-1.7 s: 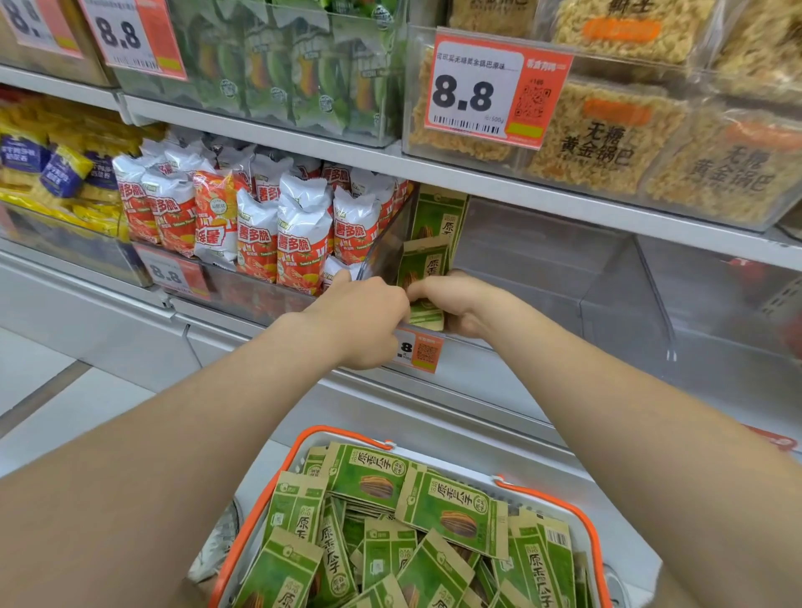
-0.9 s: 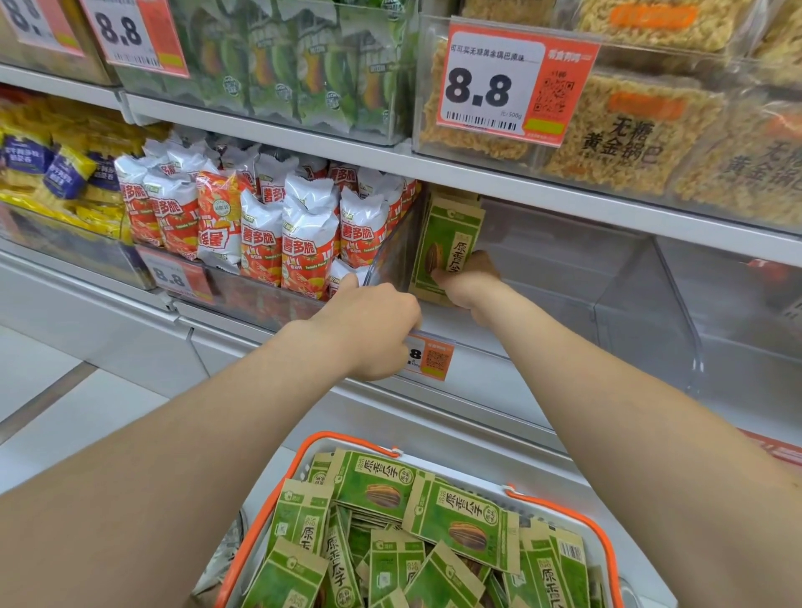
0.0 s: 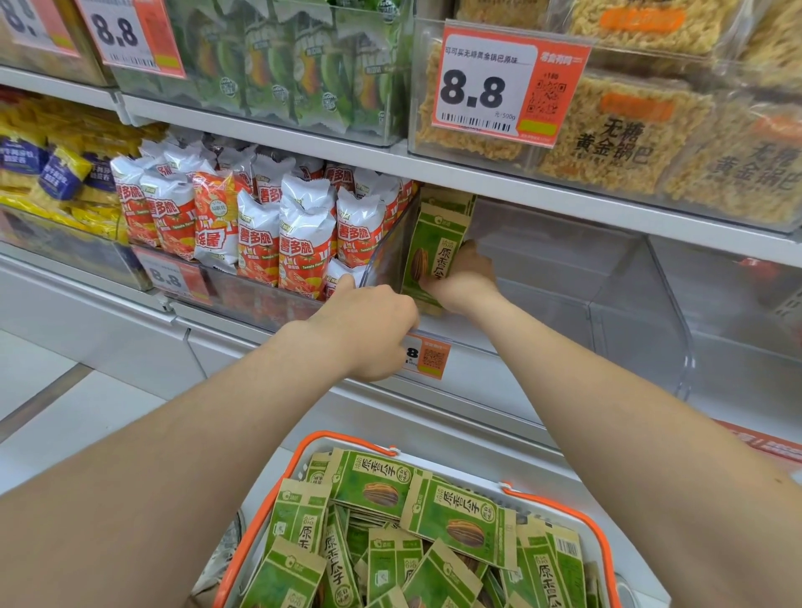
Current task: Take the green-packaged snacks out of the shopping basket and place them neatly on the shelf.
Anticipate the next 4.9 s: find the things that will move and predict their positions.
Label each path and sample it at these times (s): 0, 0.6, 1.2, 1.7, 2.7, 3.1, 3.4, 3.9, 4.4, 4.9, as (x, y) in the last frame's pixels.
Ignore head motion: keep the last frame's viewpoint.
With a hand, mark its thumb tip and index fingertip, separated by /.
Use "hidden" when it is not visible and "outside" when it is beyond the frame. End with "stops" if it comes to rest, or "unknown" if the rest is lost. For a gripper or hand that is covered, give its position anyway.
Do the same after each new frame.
green sunflower seed packet: hidden hidden hidden hidden hidden hidden hidden hidden (395, 509) (439, 379)
left hand: (391, 331)/(393, 339) (395, 334)/(393, 339) (393, 334)/(395, 339) (398, 334)/(395, 337) (404, 458)/(390, 442) (395, 480)/(402, 478) (402, 464)/(417, 463) (381, 469)/(396, 483) (414, 455)/(384, 491) (452, 312)/(460, 336)
right hand: (415, 275)/(453, 256) (422, 256)/(478, 243) (418, 247)/(440, 265) (419, 247)/(432, 259) (471, 456)/(448, 468) outside/(374, 584) outside outside (458, 521)/(425, 448) (476, 342)/(472, 338)

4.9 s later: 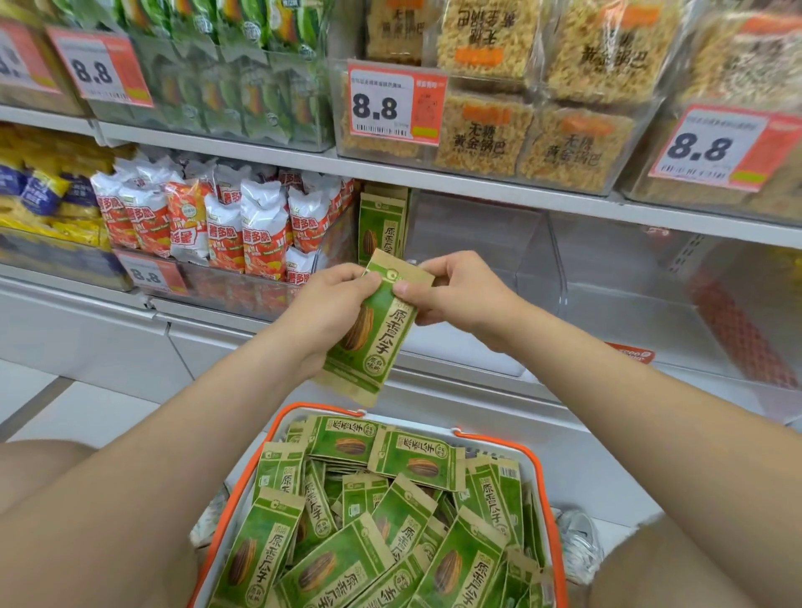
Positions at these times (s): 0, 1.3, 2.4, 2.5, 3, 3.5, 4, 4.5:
green sunflower seed packet: (373, 326) (384, 261) (369, 237) (369, 237) (371, 229) stops
left hand: (378, 274)/(385, 291) (383, 307)/(373, 292) (332, 297)/(333, 289) (333, 297)/(333, 290) (359, 330)/(332, 333) (375, 423)/(378, 408) (369, 410)/(378, 406) (371, 401)/(384, 394)
right hand: (397, 294)/(397, 294) (401, 255)/(398, 270) (387, 243)/(407, 236) (386, 245)/(408, 240) (379, 256)/(390, 280) (420, 462)/(428, 440) (413, 493)/(399, 435) (406, 474)/(407, 439)

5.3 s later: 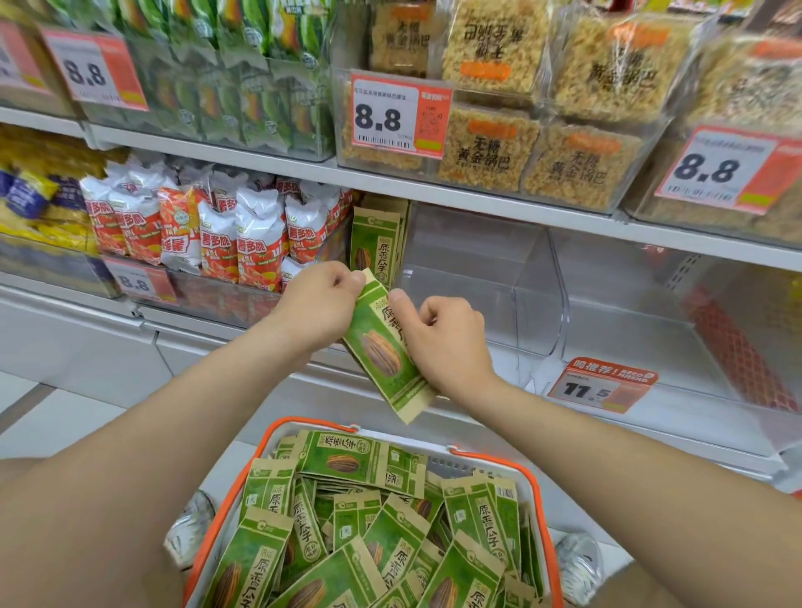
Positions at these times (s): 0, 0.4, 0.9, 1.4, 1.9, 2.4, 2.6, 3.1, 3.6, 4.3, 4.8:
green sunflower seed packet: (386, 347) (388, 337) (399, 322) (375, 325) (378, 321) (367, 308) (372, 282) (397, 265) (375, 256) (370, 258) (370, 249)
left hand: (359, 269)/(360, 303) (357, 276)/(369, 293) (375, 255)/(391, 288) (374, 266)/(386, 288) (376, 265)/(390, 287) (344, 254)/(372, 279) (351, 243)/(372, 272) (381, 327)/(343, 291) (335, 342)/(321, 336) (345, 356)/(330, 347) (323, 432)/(306, 411)
right hand: (397, 289)/(426, 341) (413, 276)/(407, 296) (407, 253)/(414, 295) (381, 277)/(383, 290) (391, 280)/(394, 292) (373, 285)/(378, 302) (376, 287)/(375, 288) (402, 259)/(401, 272) (381, 265)/(391, 254) (375, 270)/(410, 263) (385, 399)/(380, 406)

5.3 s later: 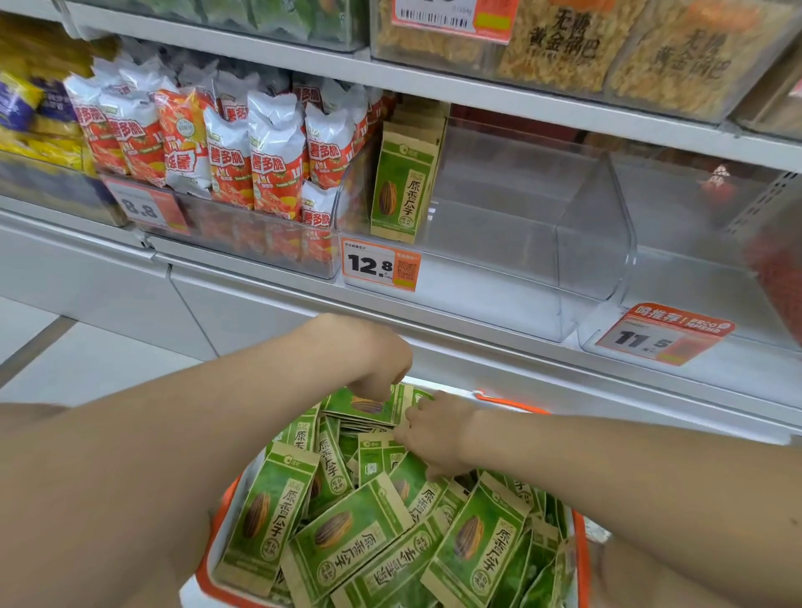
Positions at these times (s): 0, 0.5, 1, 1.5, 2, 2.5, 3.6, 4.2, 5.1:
green sunflower seed packet: (412, 484) (425, 437) (416, 290) (430, 251) (430, 149) (415, 199) (397, 199) (400, 191) (397, 181)
left hand: (380, 383)/(377, 379) (358, 347)/(375, 348) (411, 200)/(433, 233) (413, 175)/(432, 204) (360, 124)/(394, 160) (330, 224)/(350, 233) (369, 240)/(361, 231) (368, 235)/(368, 227) (347, 348)/(346, 343)
right hand: (428, 475)/(410, 435) (424, 382)/(411, 387) (435, 209)/(421, 195) (437, 181)/(462, 201) (442, 149)/(445, 154) (429, 200)/(434, 205) (410, 190)/(427, 211) (403, 185)/(428, 206) (400, 374)/(411, 373)

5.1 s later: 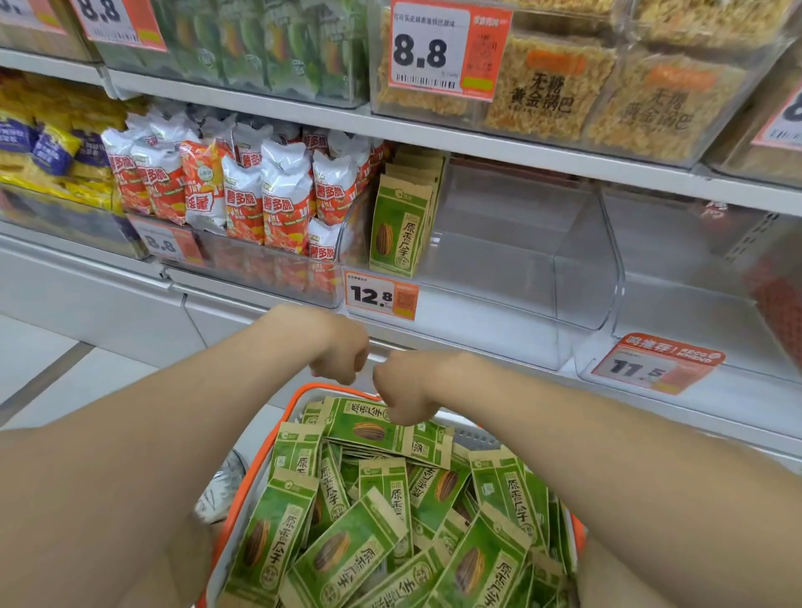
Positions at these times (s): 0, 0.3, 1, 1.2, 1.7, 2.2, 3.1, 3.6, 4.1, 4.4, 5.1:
green sunflower seed packet: (366, 425) (356, 423) (365, 405) (354, 377) (367, 296) (430, 293) (401, 264) (425, 219) (397, 235) (394, 232) (391, 244)
left hand: (348, 375)/(349, 370) (350, 361)/(347, 359) (338, 350)/(355, 338) (351, 371)/(344, 328) (369, 283)/(377, 290) (406, 221)/(420, 258) (402, 196)/(405, 210) (337, 250)/(355, 256) (331, 263)/(348, 269) (342, 262)/(348, 271) (344, 352)/(324, 351)
right hand: (399, 401)/(410, 400) (365, 431)/(354, 389) (380, 387)/(371, 378) (375, 356)/(373, 368) (382, 289)/(380, 295) (444, 215)/(435, 277) (408, 222)/(409, 218) (440, 212)/(438, 197) (409, 231)/(412, 228) (408, 233)/(433, 225) (382, 317)/(366, 320)

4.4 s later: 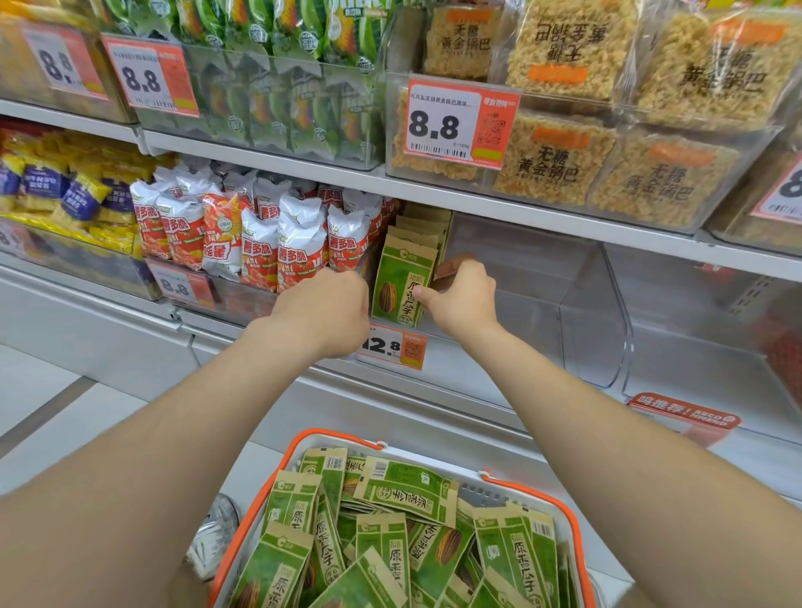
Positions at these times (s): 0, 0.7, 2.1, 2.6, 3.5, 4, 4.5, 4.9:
green sunflower seed packet: (402, 282) (413, 252) stops
green sunflower seed packet: (292, 501) (292, 501) (313, 470) (340, 395) (384, 351) (425, 263) (401, 295) (393, 293)
left hand: (352, 313)/(358, 321) (351, 404)/(330, 401) (329, 410)/(326, 413) (387, 389)/(362, 361) (392, 279)/(407, 294) (363, 276)/(375, 292) (344, 338)/(367, 318) (348, 333)/(350, 318)
right hand: (417, 283)/(440, 276) (390, 370)/(374, 373) (346, 426)/(345, 430) (398, 340)/(398, 331) (407, 289)/(426, 321) (451, 229)/(472, 266) (414, 295)/(420, 308) (410, 298)/(430, 302)

